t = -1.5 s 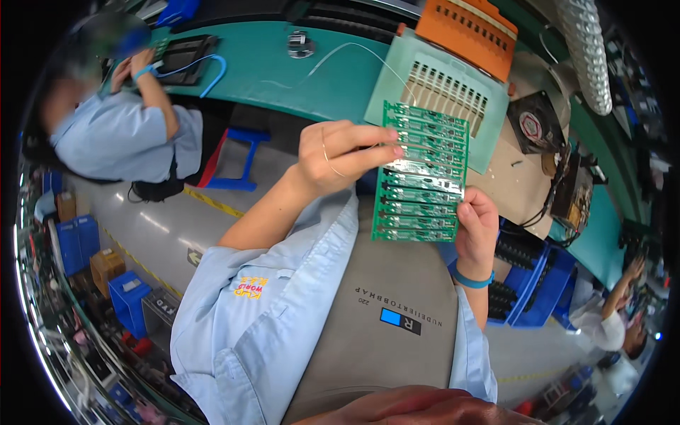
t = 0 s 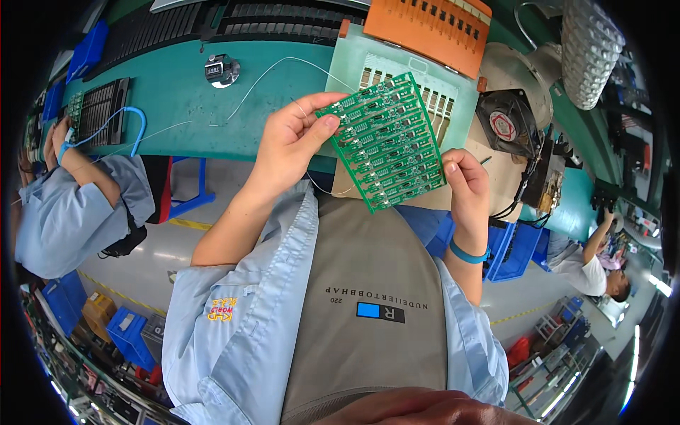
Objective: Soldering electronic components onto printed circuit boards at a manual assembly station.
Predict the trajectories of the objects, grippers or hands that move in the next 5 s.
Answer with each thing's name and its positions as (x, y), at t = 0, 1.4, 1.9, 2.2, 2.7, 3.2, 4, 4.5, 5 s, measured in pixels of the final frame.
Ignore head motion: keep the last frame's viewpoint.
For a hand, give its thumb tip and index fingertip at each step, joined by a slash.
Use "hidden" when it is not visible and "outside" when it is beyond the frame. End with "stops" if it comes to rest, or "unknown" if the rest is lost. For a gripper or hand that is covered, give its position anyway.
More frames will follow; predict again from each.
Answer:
green circuit board panel: (387, 142) (354, 170) (392, 180) (400, 195) (422, 162) (424, 102) (413, 104) stops
thin silver solder wire: (278, 62) (277, 62) (256, 67) (244, 71) (302, 90) (297, 77) stops
left hand: (335, 123)/(348, 101) (343, 85)/(347, 91) (285, 62)/(288, 53) (272, 95)/(275, 79) (270, 166)/(266, 153) (312, 154)/(314, 124) (338, 144)/(355, 112) (344, 145)/(357, 111) (343, 142)/(355, 109)
right hand: (445, 162)/(438, 162) (408, 180)/(404, 187) (429, 196)/(426, 202) (432, 210)/(429, 215) (460, 209)/(454, 199) (467, 164)/(458, 156) (455, 156)/(447, 150) stops

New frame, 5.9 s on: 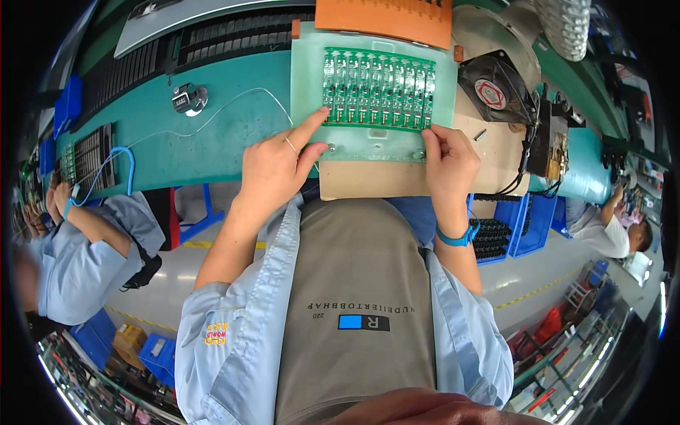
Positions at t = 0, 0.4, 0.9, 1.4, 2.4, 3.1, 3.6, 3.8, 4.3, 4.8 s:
thin silver solder wire: (266, 91) (267, 89) (266, 88) (262, 89) (267, 87) (270, 87) (274, 83) (277, 82) (425, 280) (417, 285)
left hand: (319, 148)/(324, 114) (306, 143)/(320, 112) (294, 145)/(318, 111) (297, 145)/(319, 111) (309, 141)/(319, 108) (319, 138)/(318, 102) (319, 134)/(319, 101) (321, 136)/(323, 102) outside outside
right hand: (429, 136)/(433, 129) (425, 135)/(430, 130) (418, 134)/(424, 134) (421, 135)/(427, 131) (425, 118)/(429, 103) (428, 97)/(432, 75) (428, 97)/(431, 74) (432, 100)/(438, 77) (425, 121)/(441, 90) (428, 125)/(441, 97)

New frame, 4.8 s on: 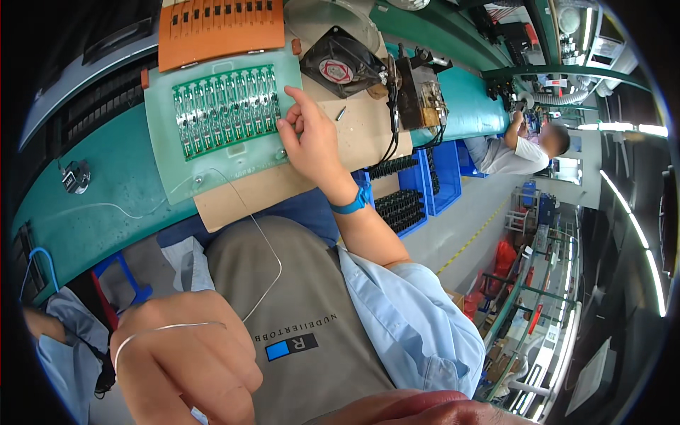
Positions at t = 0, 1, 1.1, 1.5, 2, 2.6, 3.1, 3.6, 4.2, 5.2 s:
green soldering jig with orange lid: (226, 117) (226, 117) (226, 117) (226, 117) (226, 117) (226, 117) (226, 117) (232, 111) (240, 119) (227, 115)
thin silver solder wire: (279, 268) (285, 237) (287, 234) (292, 226) (294, 226) (152, 212) (168, 191) (156, 210) (165, 256) (149, 356)
left hand: outside outside outside outside (253, 407)/(221, 418) (165, 33)/(182, 20) outside outside (171, 80)/(187, 56) (102, 317)/(109, 287)
right hand: (286, 123)/(288, 91) (285, 125)/(287, 94) (286, 125)/(287, 94) (286, 123)/(287, 94) (285, 123)/(286, 94) (285, 128)/(283, 101) (284, 126)/(279, 108) (282, 126)/(277, 111) (294, 114)/(278, 100) (284, 162)/(265, 152)

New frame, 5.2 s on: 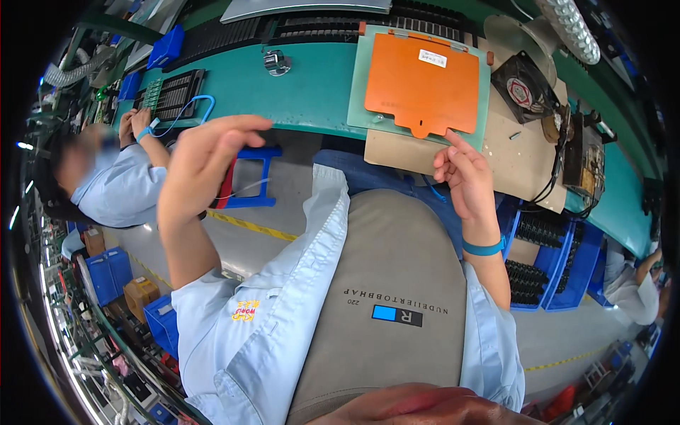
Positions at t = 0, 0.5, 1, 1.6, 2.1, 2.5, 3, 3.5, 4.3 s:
green soldering jig with orange lid: (422, 87) (421, 89) (422, 83) (422, 82) (424, 82) (426, 80) (423, 76) (419, 68) (412, 58)
thin silver solder wire: (246, 188) (366, 110) (397, 109) hidden hidden hidden hidden hidden hidden
left hand: (242, 132)/(263, 125) (391, 138)/(397, 118) (409, 138)/(422, 107) (413, 137)/(422, 107) (383, 103)/(373, 67) (389, 105)/(376, 69) (390, 102)/(374, 70) (384, 97)/(369, 66) (375, 80)/(368, 59)
right hand: (453, 148)/(441, 134) (434, 167)/(441, 142) (442, 160)/(444, 133) (459, 136)/(459, 124) (447, 131)/(443, 117) (403, 120)/(397, 112) (401, 111)/(399, 109) (398, 105)/(395, 101) (387, 104)/(382, 93)

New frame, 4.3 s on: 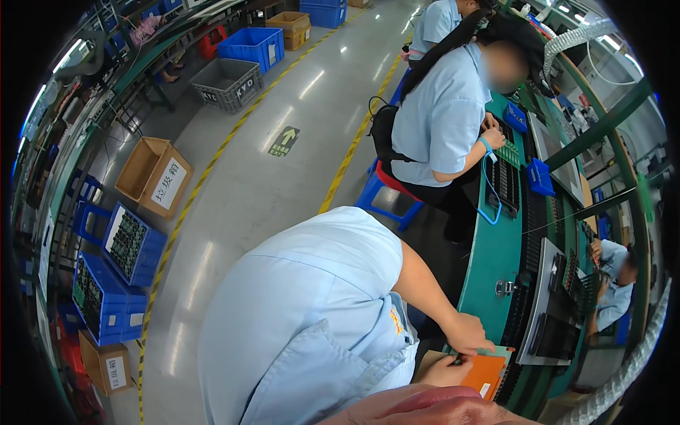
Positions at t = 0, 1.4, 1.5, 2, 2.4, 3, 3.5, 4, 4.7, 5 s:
green circuit board panel: hidden hidden hidden hidden (466, 399) (436, 397) (466, 386) stops
green soldering jig with orange lid: (481, 373) (476, 381) (478, 385) (494, 424) (464, 393) (433, 399) (461, 386) stops
thin silver solder wire: hidden (436, 335) (437, 342) hidden hidden hidden hidden (465, 334) (457, 383) (454, 384)
left hand: (473, 352)/(488, 347) (483, 361)/(492, 360) (485, 367)/(498, 366) (463, 408)/(469, 411) (410, 394)/(416, 405) (417, 363)/(432, 374) (457, 346)/(469, 346) (442, 346)/(462, 344) (441, 400)/(481, 392) (433, 402)/(466, 398)
right hand: (455, 359)/(463, 355) (444, 420)/(448, 418) (444, 422)/(450, 420) (482, 420)/(491, 407) (478, 402)/(490, 390) outside (447, 420)/(459, 413) (442, 414)/(452, 416) (428, 408)/(433, 408) (426, 397)/(437, 396)

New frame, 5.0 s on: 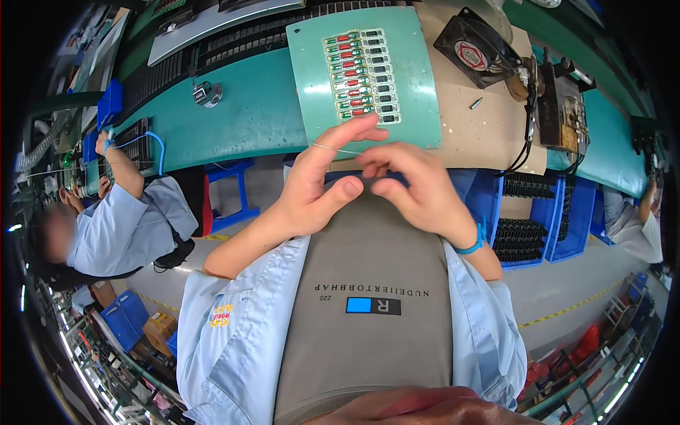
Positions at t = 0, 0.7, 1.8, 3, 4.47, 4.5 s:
thin silver solder wire: (338, 150) (372, 180) (316, 117) (246, 90) (253, 34) (253, 35)
black soldering iron: (531, 96) (531, 96) (531, 96) (492, 117) (383, 68) (382, 67)
left hand: (367, 195)/(362, 111) (345, 192)/(341, 152) (291, 110)/(288, 108) (288, 96)/(289, 88) (278, 29)/(278, 18) (278, 29)/(278, 18)
right hand: (375, 179)/(371, 160) (419, 183)/(415, 203) (532, 131)/(523, 109) (497, 141)/(514, 121) (389, 117)/(405, 93) (388, 117)/(405, 94)

